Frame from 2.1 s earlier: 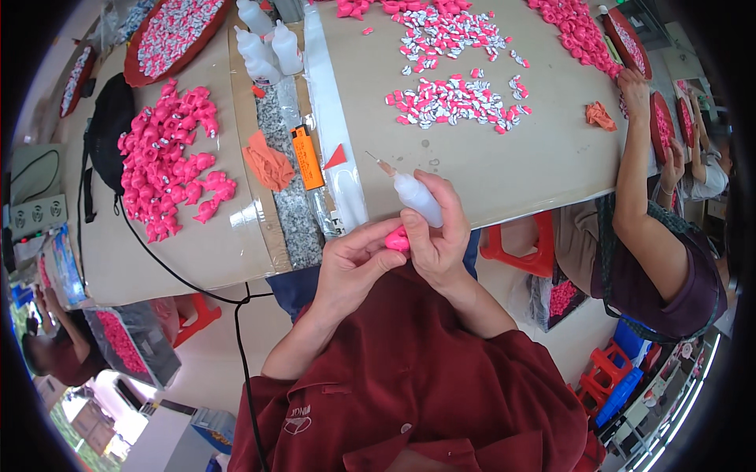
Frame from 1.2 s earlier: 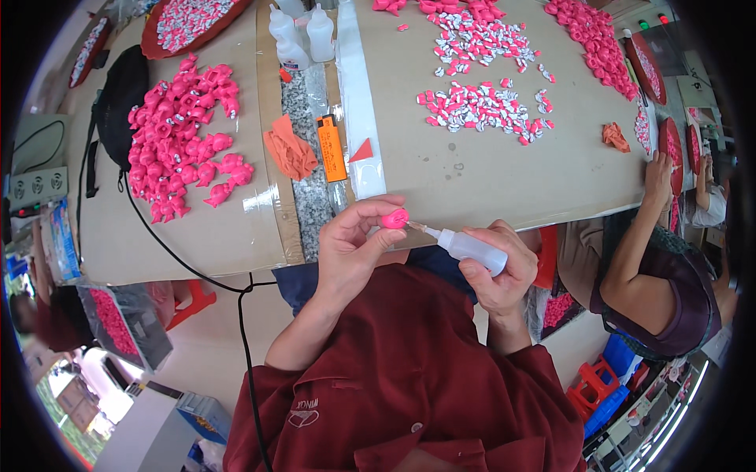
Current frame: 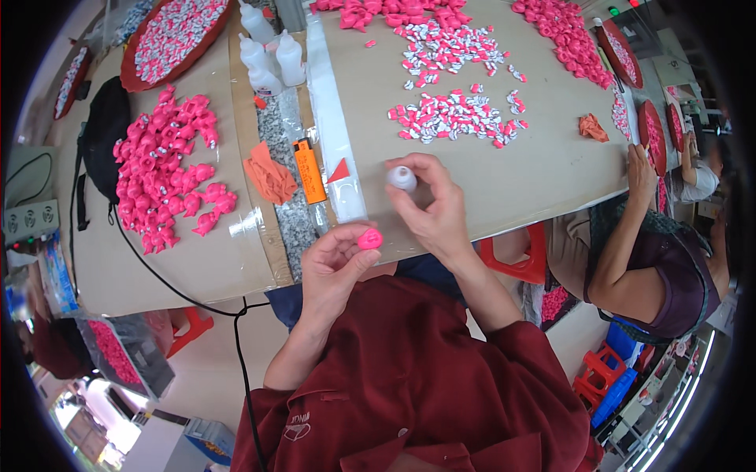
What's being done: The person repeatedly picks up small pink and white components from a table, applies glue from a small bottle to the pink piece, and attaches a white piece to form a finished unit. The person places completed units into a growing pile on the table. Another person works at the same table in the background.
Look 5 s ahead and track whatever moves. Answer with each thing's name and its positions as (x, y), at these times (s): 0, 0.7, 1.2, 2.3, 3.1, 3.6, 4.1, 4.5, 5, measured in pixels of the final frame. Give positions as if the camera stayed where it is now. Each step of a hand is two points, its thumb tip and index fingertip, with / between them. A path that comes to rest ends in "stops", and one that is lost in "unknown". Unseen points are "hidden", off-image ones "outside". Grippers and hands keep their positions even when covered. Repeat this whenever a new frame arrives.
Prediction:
pink plastic toy body: (370, 240) (380, 245) (394, 250) (398, 255) (402, 258) (409, 269) (404, 262) stops
small pink and white piece: hidden (426, 149) (430, 223) (422, 235) (419, 256) (418, 267) hidden hidden hidden
left hand: (375, 255)/(369, 231) (384, 260)/(381, 235) (393, 263)/(395, 241) (400, 268)/(402, 243) (401, 267)/(408, 248) (406, 277)/(418, 250) (402, 269)/(409, 243) (398, 269)/(407, 244) (397, 266)/(405, 242)
right hand: (394, 192)/(401, 166) (430, 155)/(430, 146) (439, 220)/(433, 212) (429, 241)/(424, 229) (425, 266)/(414, 254) (424, 266)/(419, 261) (417, 264)/(415, 259) stops

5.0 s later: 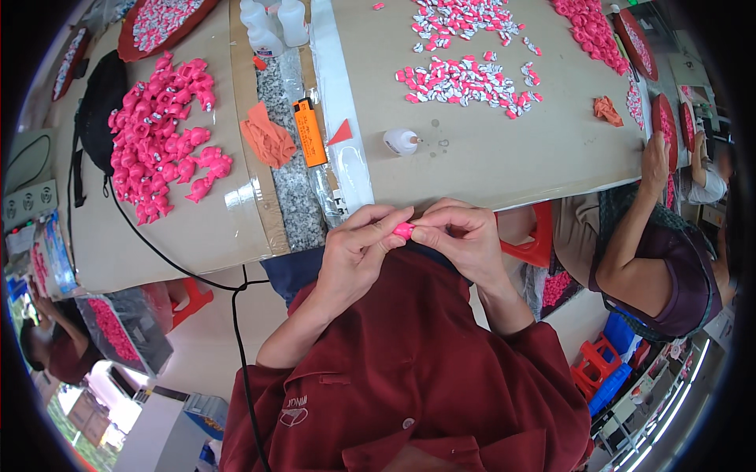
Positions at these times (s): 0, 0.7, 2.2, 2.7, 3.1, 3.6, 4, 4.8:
pink plastic toy body: (403, 230) (401, 231) (380, 217) (378, 221) (380, 223) (381, 218) (379, 215) (338, 196)
small pink and white piece: hidden hidden (389, 220) hidden hidden hidden (390, 218) (351, 196)
left hand: (400, 237)/(410, 210) (398, 237)/(409, 212) (372, 225)/(383, 197) (377, 230)/(383, 204) (380, 233)/(386, 206) (375, 224)/(385, 198) (371, 220)/(380, 196) (328, 199)/(330, 181)
right hand: (417, 233)/(417, 227) (416, 234)/(416, 229) (400, 224)/(393, 213) (399, 228)/(394, 218) (399, 231)/(395, 220) (400, 223)/(394, 217) (398, 220)/(391, 212) (406, 207)/(403, 201)

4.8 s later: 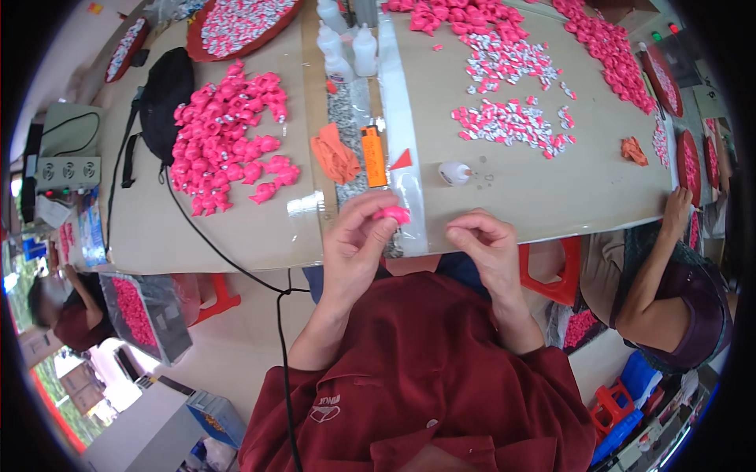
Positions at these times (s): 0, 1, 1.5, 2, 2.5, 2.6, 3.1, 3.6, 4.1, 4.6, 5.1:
small translucent glue bottle: (455, 172) (457, 174) (465, 174) (494, 209) (477, 222) (479, 220) (498, 234) (498, 245) (500, 246) (499, 243) (494, 228)
pink plastic toy body: hidden hidden hidden (455, 208) (441, 220) (443, 219) (428, 213) (428, 218) (426, 218) (422, 217) (406, 213)
left hand: (386, 217)/(389, 201) (448, 8)/outside outside (448, 219)/(453, 208) (439, 228)/(441, 213) (443, 230)/(444, 206) (432, 227)/(430, 203) (430, 232)/(429, 210) (429, 231)/(427, 208) (427, 231)/(424, 210) (412, 228)/(409, 204)
right hand: (451, 232)/(449, 226) (447, 185)/(457, 164) (452, 186)/(465, 163) (468, 214)/(480, 189) (457, 225)/(470, 200) (456, 224)/(470, 200) (477, 241)/(494, 213) (474, 256)/(490, 228) (476, 254)/(491, 228) (477, 251)/(493, 225) (476, 242)/(487, 216)

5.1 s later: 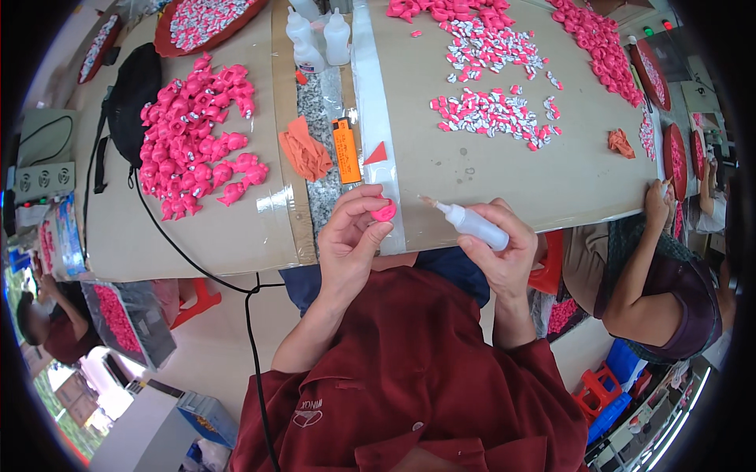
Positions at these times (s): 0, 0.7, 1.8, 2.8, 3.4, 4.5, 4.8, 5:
small translucent glue bottle: (477, 227) (464, 240) (430, 168) stops
pink plastic toy body: (383, 210) (383, 208) (404, 226) (422, 235) (426, 246) (430, 255) (427, 251) (426, 251)
small pink and white piece: hidden hidden (442, 125) (451, 220) hidden (440, 255) hidden hidden
left hand: (390, 225)/(385, 201) (388, 224)/(386, 206) (404, 239)/(404, 217) (418, 245)/(420, 223) (421, 253)/(423, 234) stops
right hand: (458, 240)/(469, 212) (451, 251)/(460, 228) (452, 133)/(453, 123) (455, 227)/(453, 213) (447, 252)/(438, 234) (447, 254)/(446, 253) (442, 251)/(444, 253) (442, 250)/(444, 253)

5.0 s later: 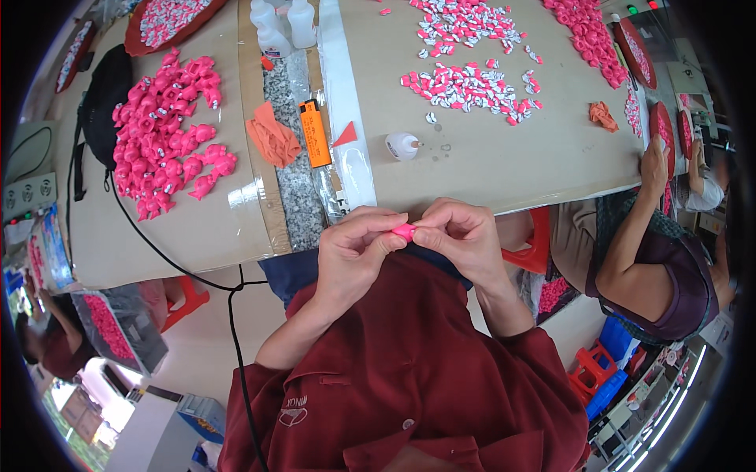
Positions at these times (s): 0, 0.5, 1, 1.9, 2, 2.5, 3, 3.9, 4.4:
small translucent glue bottle: (402, 146) (402, 146) (402, 146) (402, 146) (402, 146) (402, 146) (402, 146) (413, 148) (470, 157)
pink plastic toy body: (403, 232) (398, 230) (396, 230) (403, 246) (402, 243) (396, 224) (267, 158) hidden hidden
small pink and white piece: hidden hidden hidden (412, 244) (411, 242) (406, 228) hidden hidden hidden
left hand: (400, 237)/(405, 219) (397, 235)/(400, 216) (394, 233)/(399, 217) (397, 251)/(402, 234) (397, 249)/(402, 230) (389, 228)/(396, 205) (266, 170)/(261, 154) outside (404, 126)/(404, 103)
right hand: (420, 231)/(422, 234) (415, 229)/(414, 229) (413, 230)/(413, 230) (415, 252)/(416, 244) (416, 250)/(415, 242) (414, 229)/(408, 219) (425, 200)/(428, 180) (403, 164)/(416, 136) (442, 165)/(462, 133)

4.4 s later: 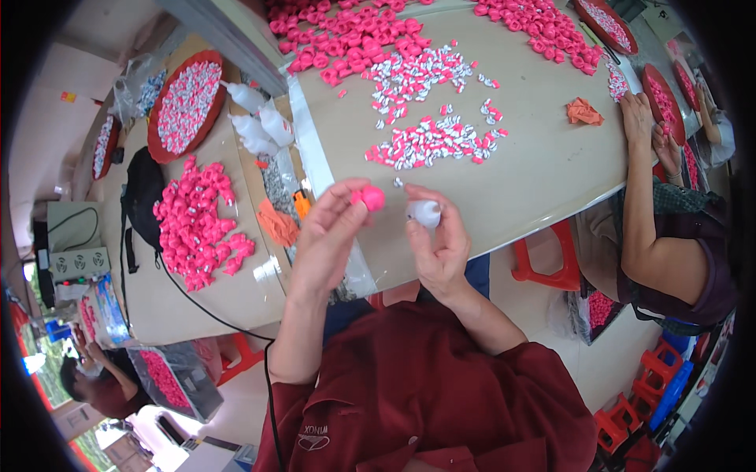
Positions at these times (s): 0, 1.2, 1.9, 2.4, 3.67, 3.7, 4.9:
small translucent glue bottle: (424, 212) (418, 282) (422, 279) (388, 217) (373, 217) (373, 217) (421, 267)
pink plastic toy body: (370, 198) (356, 265) (355, 263) (349, 263) (357, 268) (356, 268) (348, 261)
left hand: (361, 202)/(362, 179) (357, 276)/(354, 257) (354, 274)/(351, 254) (346, 273)/(350, 256) (358, 281)/(355, 265) (357, 281)/(354, 264) (350, 272)/(347, 258)
right hand: (406, 224)/(417, 192) (406, 293)/(413, 263) (410, 288)/(419, 261) (385, 231)/(386, 206) (396, 219)/(386, 197) (393, 221)/(383, 199) (414, 279)/(411, 251)

